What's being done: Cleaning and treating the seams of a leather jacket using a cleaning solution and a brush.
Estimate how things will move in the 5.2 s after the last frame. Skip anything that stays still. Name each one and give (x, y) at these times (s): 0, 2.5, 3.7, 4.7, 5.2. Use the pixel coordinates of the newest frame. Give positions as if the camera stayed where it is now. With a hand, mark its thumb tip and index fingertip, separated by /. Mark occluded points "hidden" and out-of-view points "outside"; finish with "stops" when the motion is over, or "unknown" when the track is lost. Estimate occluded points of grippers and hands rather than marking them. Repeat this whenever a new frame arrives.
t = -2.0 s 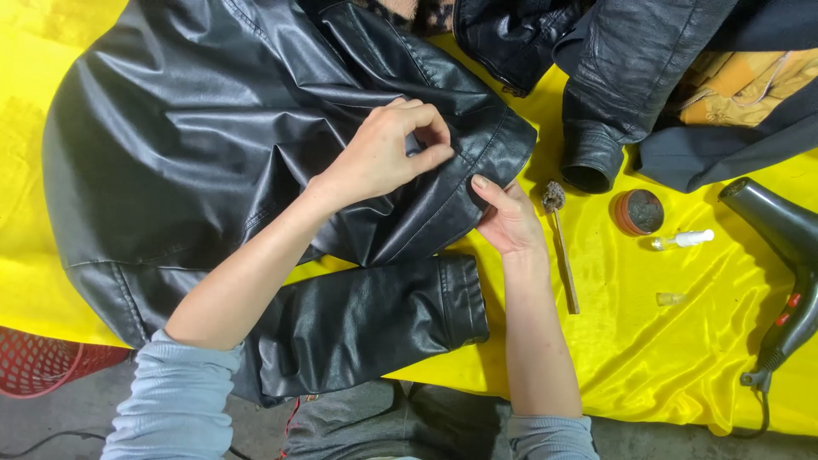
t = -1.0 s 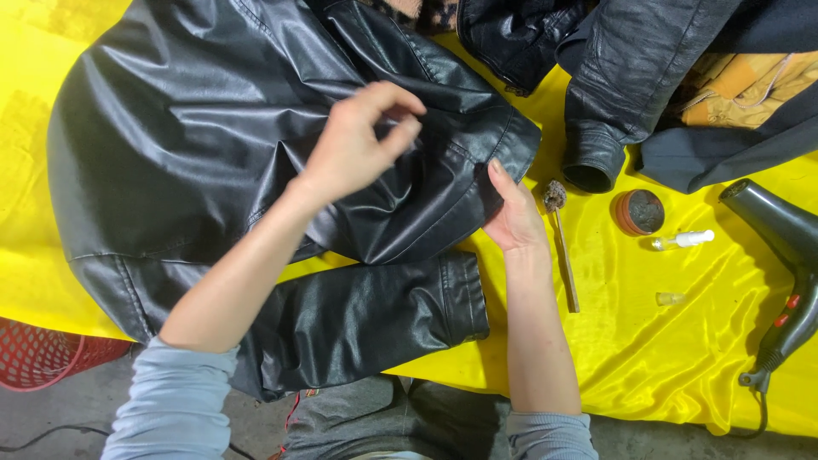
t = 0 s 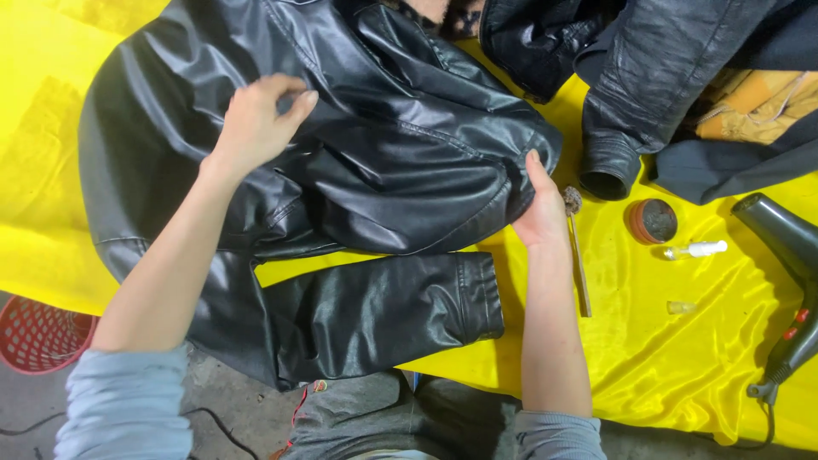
black leather jacket: (294, 176) (284, 164) (266, 162) (269, 157) (276, 169)
left hand: (311, 97)/(304, 88) outside (360, 222)/(348, 197) outside/(334, 5) unknown
right hand: (532, 152)/(510, 144) (527, 120)/(520, 137) (516, 120)/(515, 132) (541, 108)/(507, 116) (484, 120)/(573, 56)

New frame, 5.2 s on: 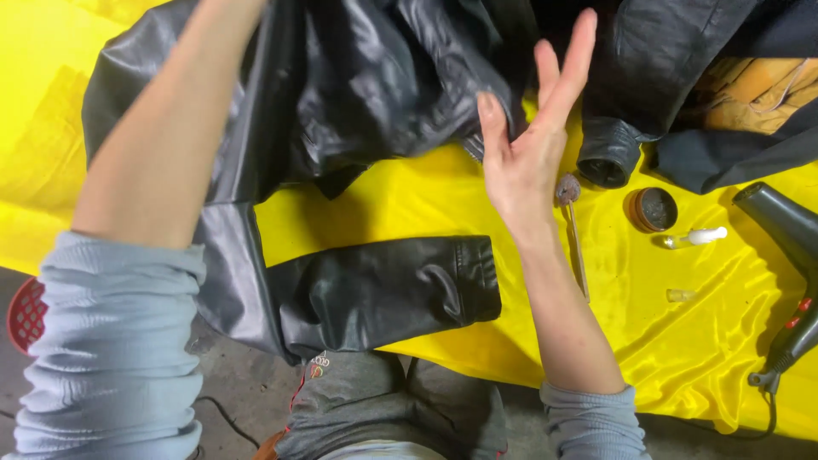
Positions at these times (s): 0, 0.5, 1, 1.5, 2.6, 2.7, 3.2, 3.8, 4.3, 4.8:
black leather jacket: (285, 155) (292, 168) (274, 176) (284, 182) (294, 174) stops
right hand: (485, 100)/(572, 37) (472, 265)/(467, 236) (449, 190)/(465, 214) (481, 291)/(481, 308) (516, 131)/(515, 131) (513, 128)/(507, 129) (495, 133)/(497, 131) (499, 133)/(504, 129) (487, 130)/(499, 138) (485, 138)/(493, 140)

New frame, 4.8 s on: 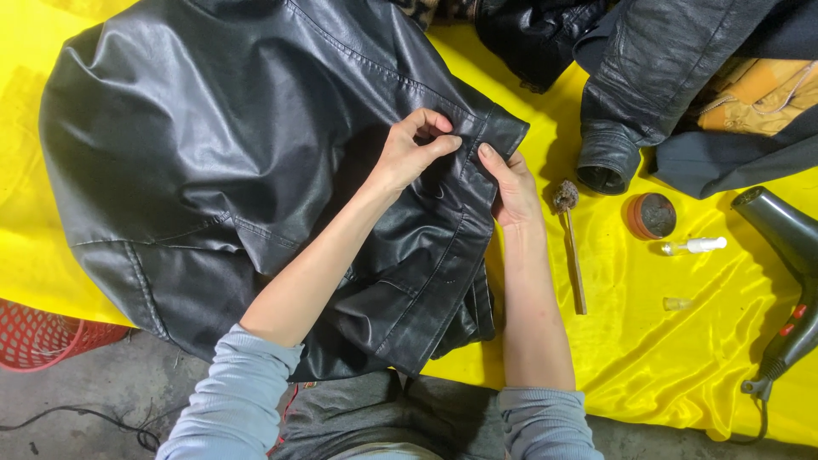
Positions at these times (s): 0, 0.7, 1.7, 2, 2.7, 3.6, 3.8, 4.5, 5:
left hand: (464, 142)/(453, 130) (459, 145)/(451, 131) (457, 146)/(449, 131) (460, 144)/(449, 131) (498, 133)/(476, 96) (467, 133)/(453, 150) (469, 133)/(457, 149) (467, 135)/(454, 150) (461, 133)/(445, 151)
right hand: (478, 145)/(486, 146) (474, 145)/(482, 147) (476, 145)/(484, 151) (475, 143)/(481, 148) (498, 150)/(488, 144) (460, 165)/(473, 135) (465, 171)/(477, 135) (467, 166)/(480, 134) (456, 179)/(473, 134)

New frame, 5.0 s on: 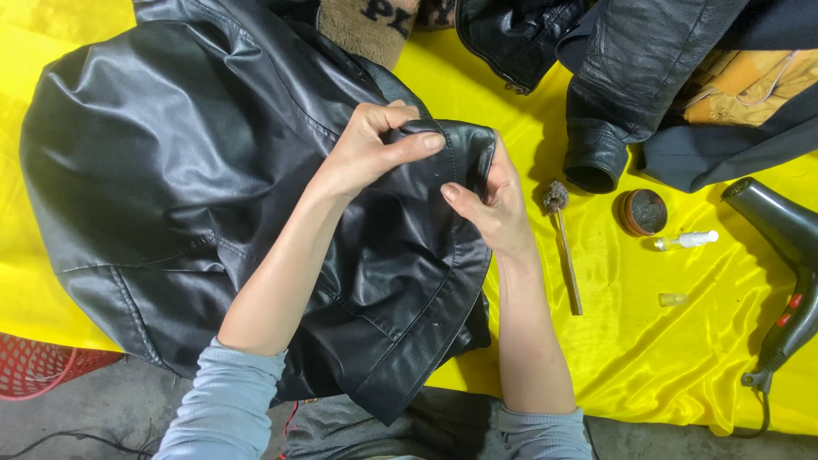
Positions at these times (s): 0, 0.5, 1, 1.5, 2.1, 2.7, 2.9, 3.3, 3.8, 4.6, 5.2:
right hand: (442, 187)/(457, 142) (441, 178)/(455, 143) (442, 175)/(453, 141) (438, 177)/(455, 141) (437, 175)/(453, 142) (438, 175)/(454, 141) (452, 169)/(456, 138) (438, 172)/(453, 141) (439, 182)/(448, 140) stops

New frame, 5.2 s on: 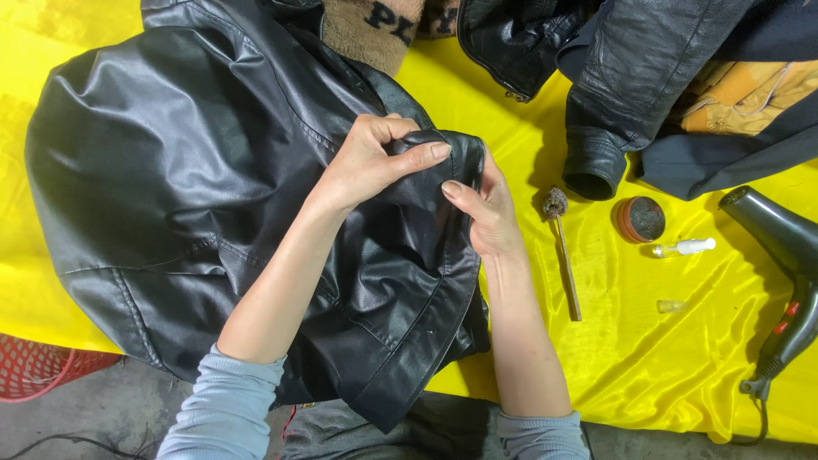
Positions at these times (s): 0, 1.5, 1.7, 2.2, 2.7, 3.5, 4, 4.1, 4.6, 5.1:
left hand: (450, 150)/(434, 166) (450, 153)/(434, 163) (452, 153)/(437, 163) (451, 154)/(436, 163) (449, 153)/(431, 167) (437, 145)/(420, 168) (434, 174)/(438, 143) (431, 175)/(438, 139) (427, 179)/(441, 136) (421, 149)/(445, 129)
right hand: (446, 187)/(456, 149) (440, 183)/(453, 146) (437, 182)/(451, 145) (438, 183)/(452, 146) (428, 185)/(446, 147) (444, 195)/(456, 145) (444, 190)/(459, 143) (445, 189)/(460, 142) (443, 190)/(463, 142) (449, 181)/(470, 136)

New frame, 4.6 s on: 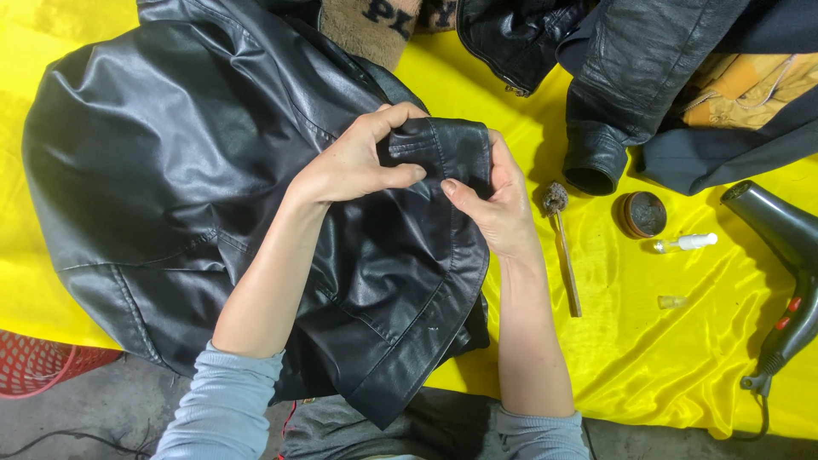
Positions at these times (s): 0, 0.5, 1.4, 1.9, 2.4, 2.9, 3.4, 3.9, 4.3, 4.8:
left hand: (426, 174)/(440, 131) (419, 143)/(444, 123) (439, 150)/(454, 124) stops

